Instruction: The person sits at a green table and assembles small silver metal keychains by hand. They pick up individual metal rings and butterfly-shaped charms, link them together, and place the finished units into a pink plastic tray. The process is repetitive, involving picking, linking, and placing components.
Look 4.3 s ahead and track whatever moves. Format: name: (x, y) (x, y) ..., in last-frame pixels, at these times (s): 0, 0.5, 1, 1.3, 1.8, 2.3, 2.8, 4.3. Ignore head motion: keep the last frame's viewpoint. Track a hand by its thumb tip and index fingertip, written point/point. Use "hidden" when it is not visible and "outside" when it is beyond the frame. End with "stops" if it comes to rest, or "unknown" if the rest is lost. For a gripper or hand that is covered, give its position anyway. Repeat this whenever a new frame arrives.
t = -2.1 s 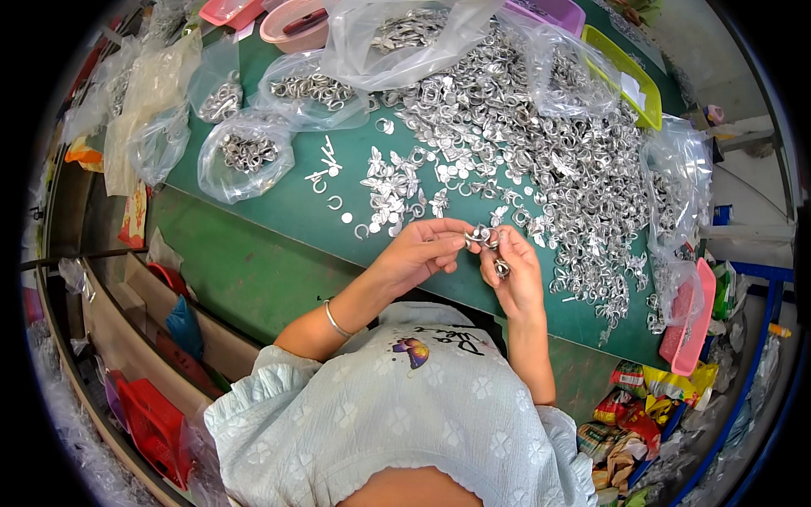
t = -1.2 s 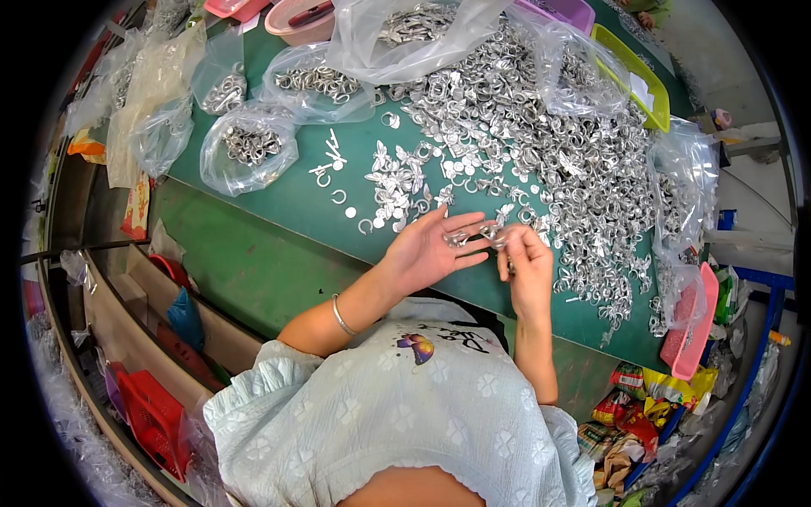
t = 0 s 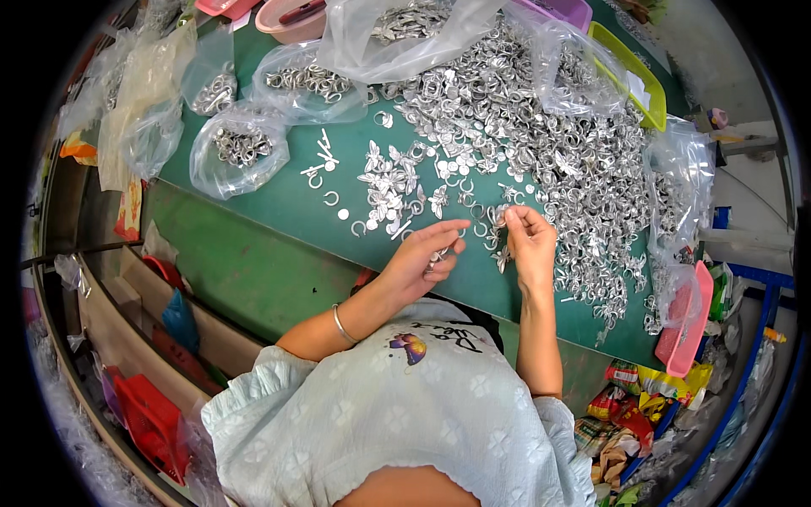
handful of silver rings: (438, 256) (436, 245) (434, 255) (461, 254) (457, 271) (439, 271) (433, 268) (437, 256)
left hand: (455, 234)/(468, 223) (464, 239)/(470, 231) (444, 224)/(454, 229) (455, 218)/(467, 222) (466, 236)/(484, 246) (454, 250)/(468, 240) (446, 248)/(461, 237) (440, 222)/(467, 227)
right hand: (508, 211)/(502, 216) (492, 227)/(473, 237) (507, 222)/(471, 223) (457, 266)/(454, 234) (500, 229)/(495, 226) (504, 210)/(494, 217) (512, 207)/(490, 207) (527, 221)/(511, 207)

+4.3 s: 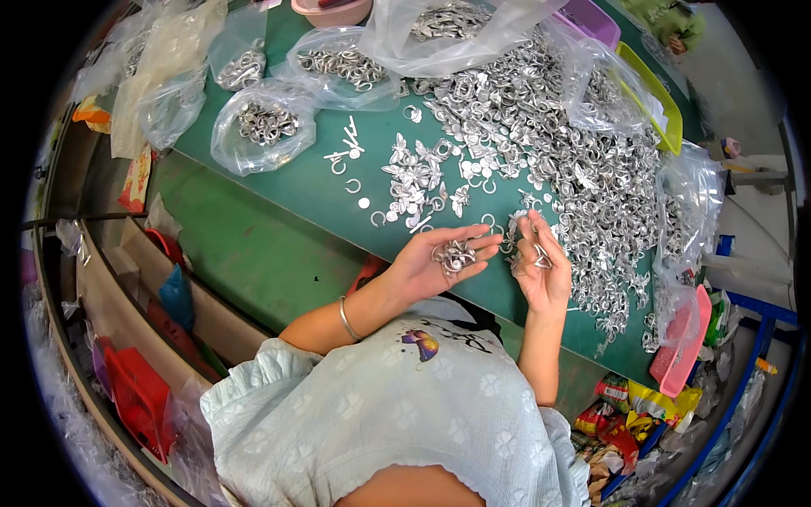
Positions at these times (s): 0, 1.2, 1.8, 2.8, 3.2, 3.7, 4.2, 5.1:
handful of silver rings: (454, 255) (413, 165) hidden hidden hidden hidden hidden hidden
handful of silver rings: hidden hidden hidden hidden hidden (499, 209) (505, 215) (535, 202)
left hand: (460, 222)/(486, 230) (352, 198)/(352, 177) (371, 219)/(377, 203) (469, 222)/(486, 197) (464, 204)/(485, 189) (490, 228)/(497, 196) (496, 220)/(499, 202) (476, 181)/(494, 173)
right hand: (544, 230)/(530, 215) (427, 145)/(399, 144) (378, 80)/(369, 77) (524, 237)/(533, 217) (508, 220)/(514, 205) (511, 216)/(513, 206) (516, 221)/(513, 211) (529, 165)/(537, 157)

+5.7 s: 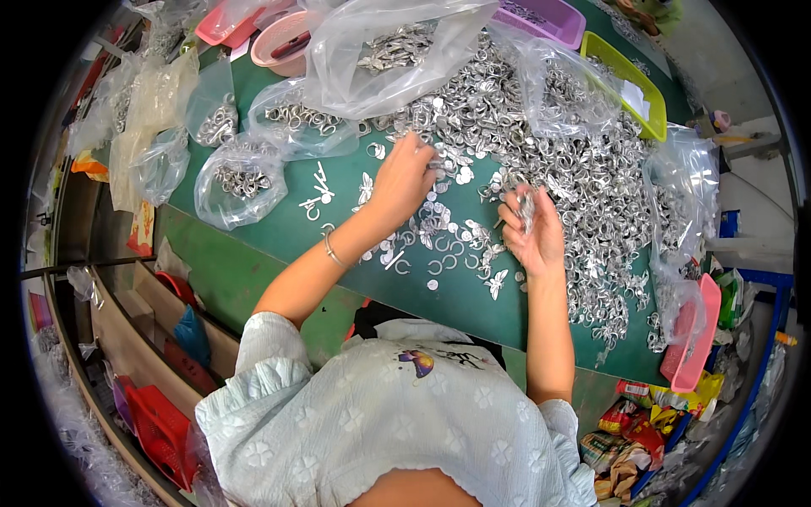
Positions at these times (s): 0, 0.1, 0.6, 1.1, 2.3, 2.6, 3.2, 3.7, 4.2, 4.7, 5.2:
handful of silver rings: (525, 209) (518, 224) (479, 215) (495, 236) (485, 255) (477, 263) (473, 268) (478, 261) (483, 254) (489, 248) (510, 281)
left hand: (435, 171)/(435, 154) (429, 178)/(427, 167) (430, 208)/(440, 191) (427, 221)/(431, 214) (427, 233)/(431, 220) (422, 216)/(457, 229) (414, 242)/(433, 232) (407, 233)/(412, 221) (417, 200)/(417, 192) (416, 225)/(425, 212) (425, 241)/(445, 220)
right hand: (532, 187)/(513, 183) (515, 189)/(498, 188) (450, 207)/(447, 199) (479, 227)/(482, 222) (487, 220)/(465, 233) (479, 228)/(458, 243) (474, 242)/(462, 245) (456, 232)/(460, 215) (446, 219)/(450, 191) (494, 225)/(474, 215) (525, 254)/(513, 259)

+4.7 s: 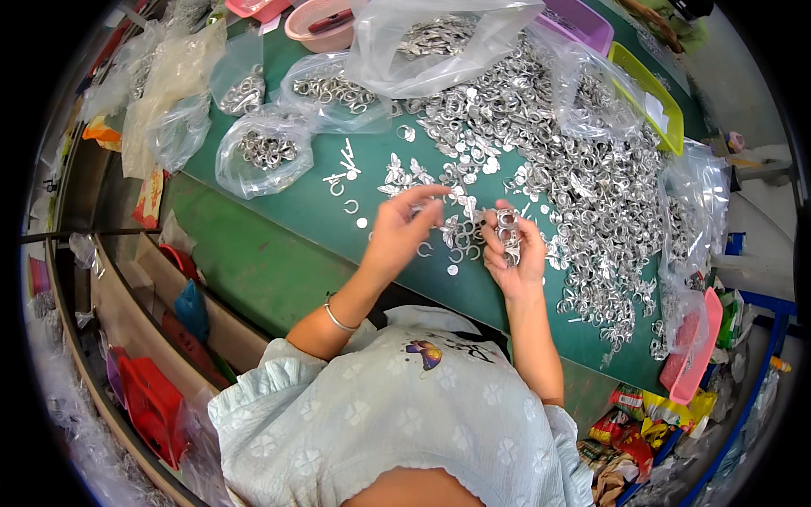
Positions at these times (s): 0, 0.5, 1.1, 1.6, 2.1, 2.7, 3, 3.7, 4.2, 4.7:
handful of silver rings: (509, 237) (527, 272) (572, 315) (532, 295) (486, 272) (394, 234) (363, 199) (555, 290) (520, 293) (492, 246)
left hand: (441, 209)/(449, 197) (449, 225)/(468, 207) (557, 292)/(569, 276) (561, 291)/(566, 283) (494, 242)/(508, 257) (387, 208)/(407, 197) (351, 176)/(372, 159) (532, 266)/(553, 275) (516, 255)/(535, 268) (482, 208)/(516, 213)
right hand: (515, 216)/(497, 204) (543, 247)/(531, 250) (567, 303)/(576, 296) (672, 309)/(667, 307) (550, 289)/(555, 283) (500, 291)/(497, 287) (528, 287)/(523, 282) (571, 275)/(572, 262) (521, 286)/(527, 274) (564, 284)/(566, 277)

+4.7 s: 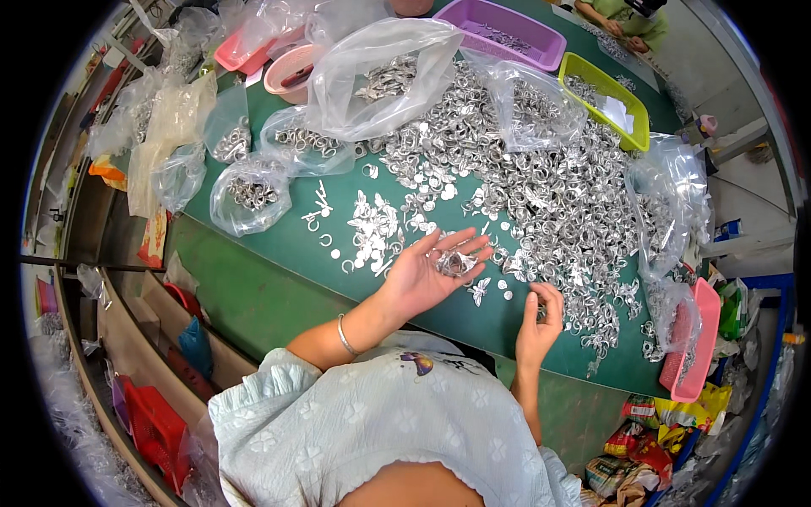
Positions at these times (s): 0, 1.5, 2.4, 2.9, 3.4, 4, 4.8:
large clear plastic bag of silver rings: (667, 205) (669, 201) (680, 219) (714, 206) (686, 215) (686, 223) (663, 224)
left hand: (440, 229)/(475, 231) (537, 268)/(551, 261) (674, 159)/(673, 159) (715, 132)/(715, 133) (670, 176)/(675, 162) (675, 214)/(704, 211) (627, 212)/(631, 217)
right hand: (534, 295)/(536, 288) (670, 214)/(669, 215) (668, 272)/(670, 262) (741, 258)/(738, 253) (663, 259)/(666, 229) (648, 255)/(662, 231) (637, 259)/(647, 244)

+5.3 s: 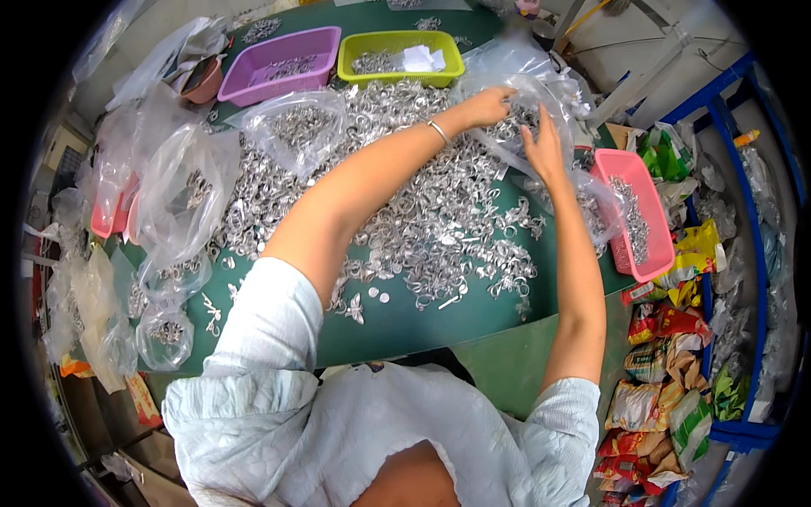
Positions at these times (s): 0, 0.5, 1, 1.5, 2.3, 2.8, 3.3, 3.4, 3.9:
left hand: (509, 110)/(517, 97) (410, 298)/(422, 274) (310, 303)/(316, 291) (318, 300)/(318, 286) (278, 311)/(276, 289) (332, 334)/(352, 335) (324, 339)/(348, 337) (327, 341)/(349, 338) (309, 342)/(325, 327)
right hand: (529, 127)/(541, 106) (416, 290)/(435, 250) (367, 281)/(361, 272) (391, 284)/(385, 268) (363, 297)/(367, 293) (347, 270)/(336, 265) (314, 307)/(310, 291) (311, 302)/(308, 284) (332, 276)/(339, 269)

